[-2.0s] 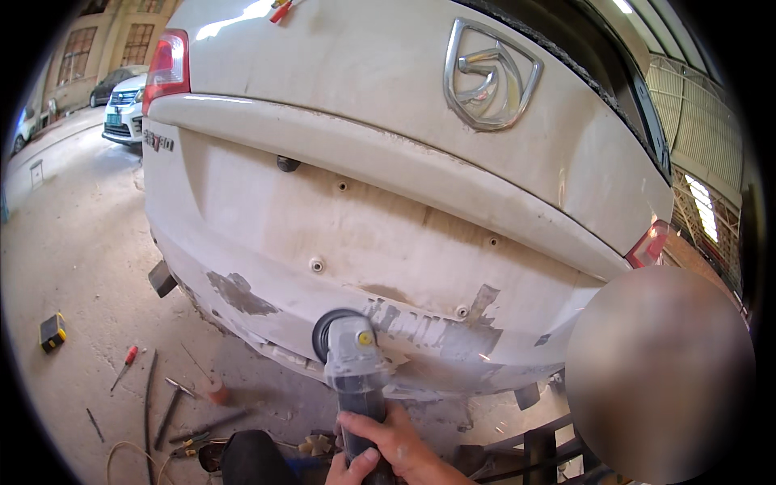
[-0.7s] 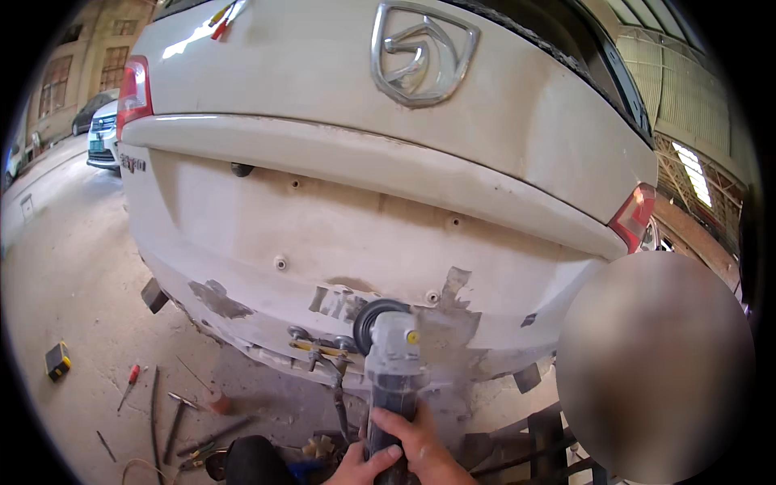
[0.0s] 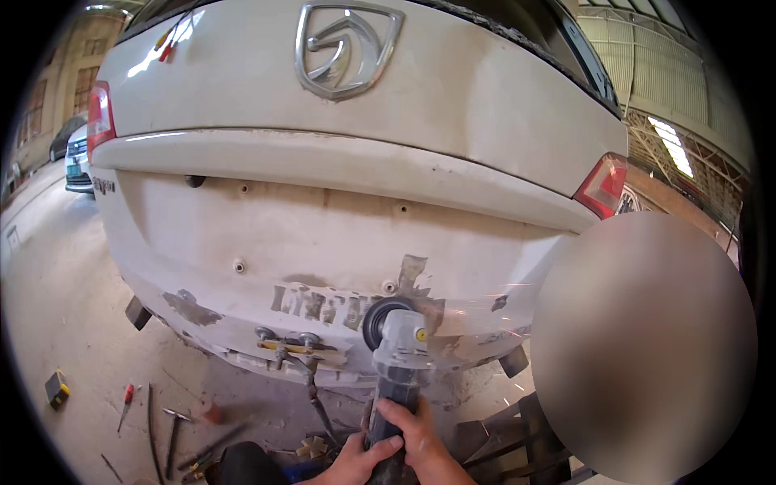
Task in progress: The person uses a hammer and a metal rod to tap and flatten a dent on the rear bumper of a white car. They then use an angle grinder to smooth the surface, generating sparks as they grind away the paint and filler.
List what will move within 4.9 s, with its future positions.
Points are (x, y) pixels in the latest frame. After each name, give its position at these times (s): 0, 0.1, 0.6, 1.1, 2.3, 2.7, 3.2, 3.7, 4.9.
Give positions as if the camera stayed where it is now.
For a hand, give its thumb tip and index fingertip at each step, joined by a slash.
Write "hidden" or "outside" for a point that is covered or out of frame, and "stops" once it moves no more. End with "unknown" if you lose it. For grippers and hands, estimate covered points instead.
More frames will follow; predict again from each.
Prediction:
grey and black angle grinder: (400, 364) (397, 378) (409, 371) (411, 382) (442, 370) (446, 365) (449, 381) (467, 361) (483, 369)
left hand: (398, 442)/(407, 439) (397, 449)/(404, 445) (407, 443)/(412, 440) (412, 444)/(412, 439) (429, 432)/(420, 427) (435, 429)/(429, 424) (440, 438)/(438, 430) (441, 423)/(432, 424) (458, 422)/(451, 430)
right hand: (382, 405)/(376, 406) (384, 408)/(378, 410) (393, 409)/(387, 407) (397, 410)/(395, 406) (421, 399)/(416, 398) (426, 395)/(417, 393) (430, 404)/(423, 404) (448, 381)/(442, 381) (466, 385)/(460, 386)

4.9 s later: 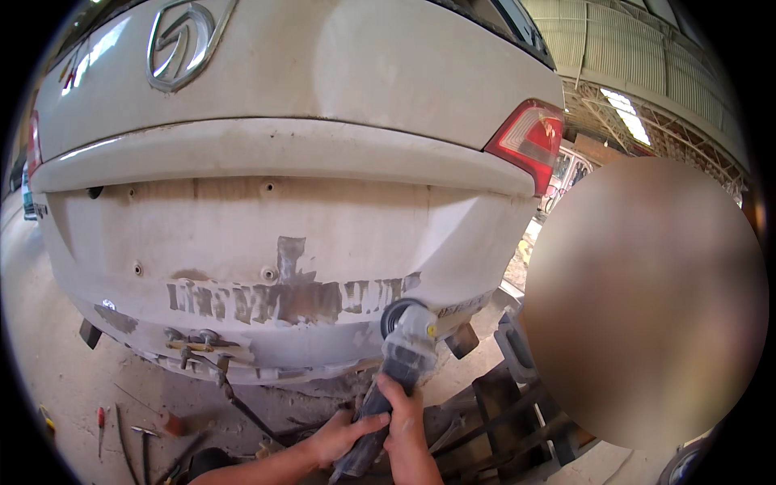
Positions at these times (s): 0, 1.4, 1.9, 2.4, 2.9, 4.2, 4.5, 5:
grey and black angle grinder: (405, 358) (427, 349) (427, 329) (410, 356) (402, 346) (348, 376) (365, 367) (389, 369)
left hand: (382, 419)/(382, 426) (403, 400)/(401, 409) (400, 395)/(398, 405) (389, 411)/(388, 421) (382, 418)/(383, 427) (342, 448)/(352, 449) (358, 442)/(365, 443) (382, 431)/(376, 428)
right hand: (384, 377)/(381, 378) (406, 363)/(401, 363) (403, 354)/(397, 356) (389, 371)/(388, 369) (378, 375)/(377, 375) (328, 410)/(326, 412) (344, 403)/(338, 403) (372, 394)/(362, 394)

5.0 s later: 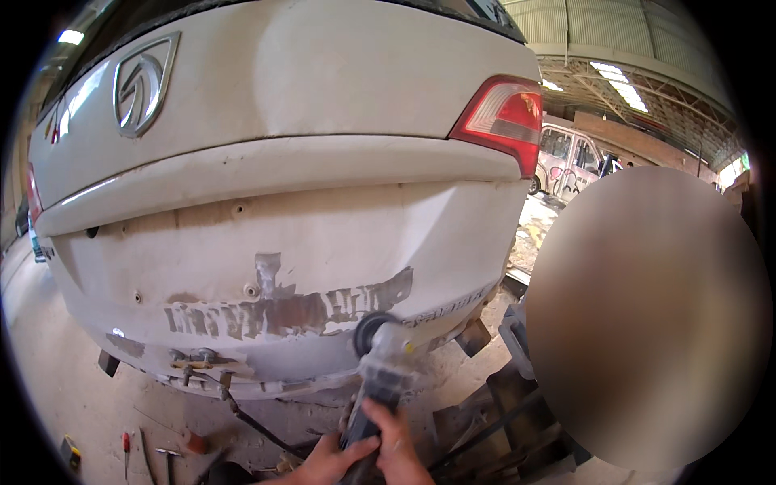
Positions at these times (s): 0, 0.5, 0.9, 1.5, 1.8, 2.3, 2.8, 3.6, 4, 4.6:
grey and black angle grinder: (384, 375) (374, 371) (382, 368) (342, 383) (336, 387) (333, 382) (316, 393) (283, 396) (293, 394) (302, 392)
left hand: (377, 438)/(376, 435) (371, 444)/(376, 443) (377, 440)/(378, 442) (356, 448)/(358, 444) (351, 447)/(352, 445) (332, 457)/(338, 451) (324, 453)/(331, 448) (293, 457)/(314, 453) (301, 461)/(318, 445) (307, 458)/(325, 445)
right hand: (369, 401)/(362, 401) (360, 404)/(353, 401) (366, 397)/(354, 397) (339, 415)/(334, 413) (331, 417)/(328, 415) (315, 422)/(312, 421) (303, 426)/(306, 420) (265, 430)/(282, 415) (257, 429)/(273, 415) (267, 427)/(287, 417)

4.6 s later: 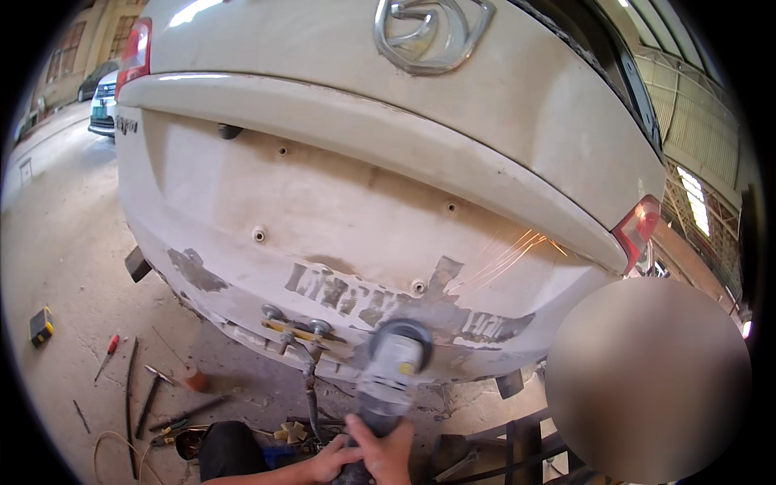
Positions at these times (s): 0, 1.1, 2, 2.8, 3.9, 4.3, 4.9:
grey and black angle grinder: (387, 387) (410, 388) (405, 389) (383, 389) (366, 390) (370, 394) (404, 395)
left hand: (361, 449)/(372, 438) (389, 454)/(387, 455) (382, 460)/(382, 456) (375, 458)/(371, 444) (370, 458)/(363, 435) (379, 453)/(373, 435) (386, 447)/(381, 433)
right hand: (353, 417)/(368, 409) (376, 423)/(375, 415) (381, 427)/(379, 414) (370, 426)/(364, 419) (363, 430)/(356, 420) (361, 431)/(361, 417) (382, 427)/(383, 414)

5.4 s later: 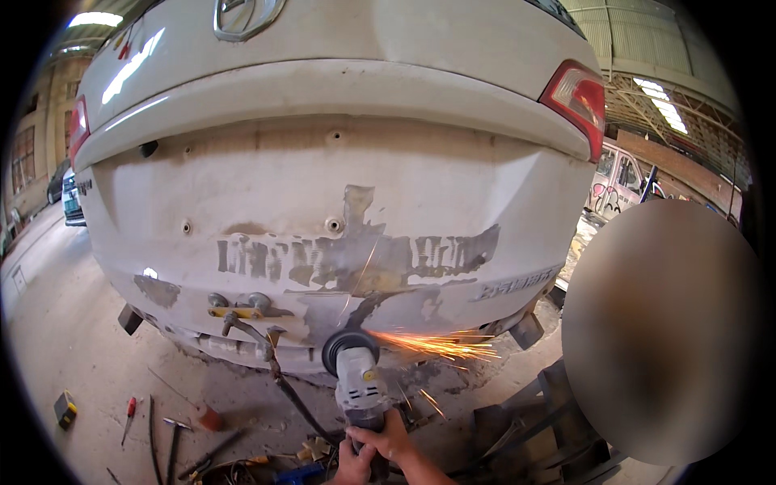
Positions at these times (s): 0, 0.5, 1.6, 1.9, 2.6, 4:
grey and black angle grinder: (360, 390) (368, 371) (339, 365) (345, 373) (354, 368) (341, 385)
left hand: (373, 441)/(366, 426) (373, 432)/(365, 420) (352, 425)/(368, 414) (359, 434)/(376, 416) (368, 429)/(376, 417) (366, 438)/(378, 423)
right hand: (353, 424)/(357, 409) (350, 418)/(356, 395) (325, 411)/(343, 387) (329, 415)/(347, 391) (333, 414)/(349, 392) (334, 423)/(351, 405)

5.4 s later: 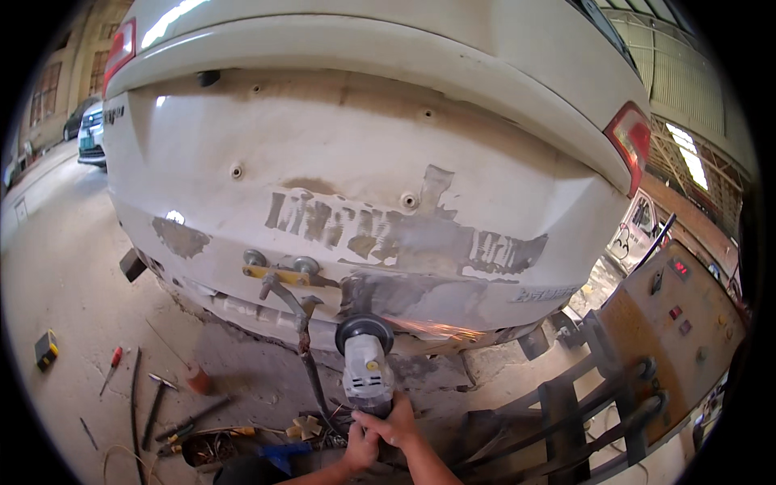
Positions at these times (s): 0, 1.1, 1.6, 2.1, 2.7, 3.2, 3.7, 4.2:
grey and black angle grinder: (366, 377) (379, 360) (372, 367) (400, 351) (369, 369) (384, 361) (379, 367) (391, 374)
left hand: (379, 427)/(378, 419) (382, 413)/(374, 400) (379, 416)/(372, 407) (389, 409)/(378, 400) (380, 421)/(371, 408) (380, 414)/(370, 405) (386, 419)/(373, 407) (386, 422)/(368, 410)
right hand: (359, 411)/(368, 391) (366, 398)/(370, 384) (366, 404)/(368, 389) (376, 394)/(377, 382) (365, 406)/(367, 392) (365, 403)/(366, 390) (367, 402)/(370, 391) (372, 407)/(374, 391)

